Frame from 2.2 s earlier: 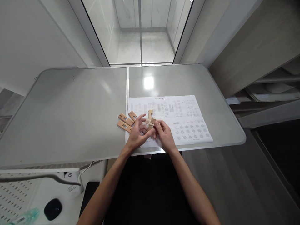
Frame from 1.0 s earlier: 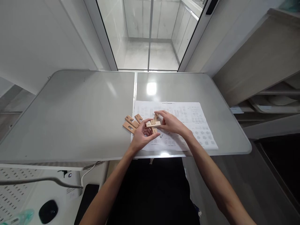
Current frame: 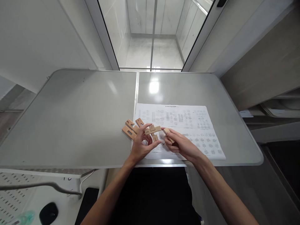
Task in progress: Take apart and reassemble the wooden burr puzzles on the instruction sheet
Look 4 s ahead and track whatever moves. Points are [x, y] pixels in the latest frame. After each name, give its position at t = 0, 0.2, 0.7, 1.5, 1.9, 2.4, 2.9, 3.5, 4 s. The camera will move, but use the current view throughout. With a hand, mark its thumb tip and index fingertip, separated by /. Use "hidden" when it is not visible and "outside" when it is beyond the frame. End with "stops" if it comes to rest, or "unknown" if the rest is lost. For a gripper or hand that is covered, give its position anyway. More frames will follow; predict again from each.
chunky wooden burr puzzle: [153, 132] [153, 131] [152, 133] [155, 135] [155, 136] [155, 137] [155, 138] [159, 145] [191, 118]
square wooden puzzle bar: [169, 136] [164, 136] [164, 136] [163, 139] [163, 138] [160, 139] hidden hidden hidden
flat wooden piece with closed slot: [129, 133] [129, 133] [129, 133] [129, 133] [129, 133] [129, 133] [129, 133] [129, 133] [135, 137]
left hand: [161, 142]/[152, 125] [161, 142]/[152, 125] [160, 143]/[152, 126] [163, 145]/[156, 129] [162, 145]/[155, 129] [161, 145]/[157, 132] [164, 151]/[157, 132] [166, 159]/[164, 136] [147, 135]/[136, 119]
right hand: [167, 132]/[161, 131] [166, 138]/[159, 129] [167, 132]/[158, 137] [164, 137]/[156, 135] [164, 138]/[158, 133] [159, 140]/[156, 135] [164, 140]/[161, 134] [166, 141]/[171, 155] [196, 119]/[196, 131]

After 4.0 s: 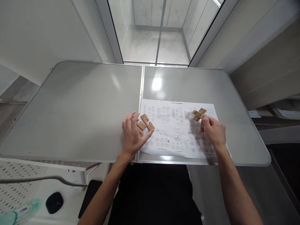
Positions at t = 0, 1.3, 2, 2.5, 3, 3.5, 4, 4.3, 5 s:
chunky wooden burr puzzle: [199, 115] [210, 110] stops
flat wooden piece with closed slot: [139, 132] [152, 130] [146, 126] [145, 125] [147, 125] [145, 122] [148, 122] [150, 122] [155, 125]
flat notched wooden piece: [140, 124] [157, 128] [157, 128] [158, 128] [157, 132] [154, 132] [153, 129] stops
flat notched wooden piece: [148, 122] [163, 125] [165, 122] stops
left hand: [153, 130]/[142, 114] [157, 140]/[154, 119] [148, 129]/[145, 120] [145, 126]/[143, 125] [147, 128]/[144, 126] [143, 125]/[143, 125] [145, 127]/[147, 123] [147, 127]/[149, 123] [151, 131]/[156, 124]
right hand: [204, 116]/[203, 128] [169, 132]/[167, 129] [167, 130]/[167, 123] [157, 135]/[162, 132] [158, 135]/[162, 137] [155, 133]/[157, 135] [154, 130]/[156, 132] [155, 129]/[158, 132] [156, 128]/[159, 132]

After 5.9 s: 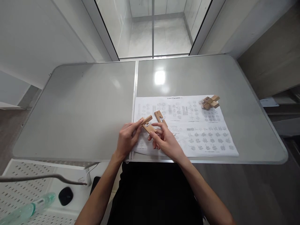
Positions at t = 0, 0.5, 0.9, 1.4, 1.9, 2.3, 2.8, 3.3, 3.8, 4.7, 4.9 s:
flat wooden piece with closed slot: [145, 122] [148, 122] [155, 129] [154, 130] [152, 129] [154, 128] [157, 129] [155, 132] [152, 133] [146, 131] [145, 132]
flat notched wooden piece: [161, 119] [161, 119] [161, 119] [161, 119] [161, 119] [161, 119] [161, 119] [161, 120] [158, 121] [159, 125] [155, 130]
left hand: [141, 128]/[144, 120] [145, 130]/[148, 123] [152, 136]/[153, 125] [150, 136]/[153, 128] [149, 134]/[153, 129] [149, 134]/[152, 129] [149, 133]/[154, 130] [152, 135]/[153, 128] [156, 143]/[155, 121] [150, 135]/[142, 121] [150, 135]/[142, 122]
right hand: [151, 132]/[151, 127] [154, 133]/[158, 133] [155, 133]/[159, 133] [153, 136]/[156, 137] [153, 137]/[158, 138] [153, 137]/[156, 138] [167, 125]/[168, 126] [163, 126]/[165, 123] [165, 127]/[165, 125] [165, 129]/[166, 137] [161, 135]/[163, 143]

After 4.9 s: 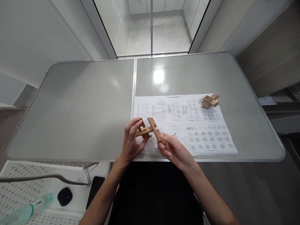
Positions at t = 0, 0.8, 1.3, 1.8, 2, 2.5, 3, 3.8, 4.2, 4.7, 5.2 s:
flat wooden piece with closed slot: [145, 132] [145, 133] [147, 134] [147, 135] [150, 134] [150, 135] [148, 135] [155, 132] [152, 131] [151, 132] [149, 133]
flat notched wooden piece: [155, 129] [156, 130] [150, 132] [151, 133] [155, 132] [153, 132] [150, 134] [153, 134] [150, 132] [148, 134] [147, 134]
left hand: [150, 135]/[141, 122] [149, 136]/[143, 124] [150, 137]/[145, 126] [151, 139]/[146, 124] [151, 142]/[151, 124] [146, 139]/[150, 123] [148, 141]/[149, 122] [146, 133]/[145, 132] [144, 133]/[142, 134] [142, 134]/[141, 134] [139, 131]/[142, 122]
right hand: [160, 135]/[162, 143] [159, 134]/[158, 140] [154, 138]/[154, 145] [154, 138]/[154, 143] [159, 137]/[159, 142] [158, 137]/[158, 143] [154, 138]/[154, 145] [156, 139]/[162, 149] [153, 138]/[155, 148] [150, 140]/[153, 149] [146, 141]/[147, 149]

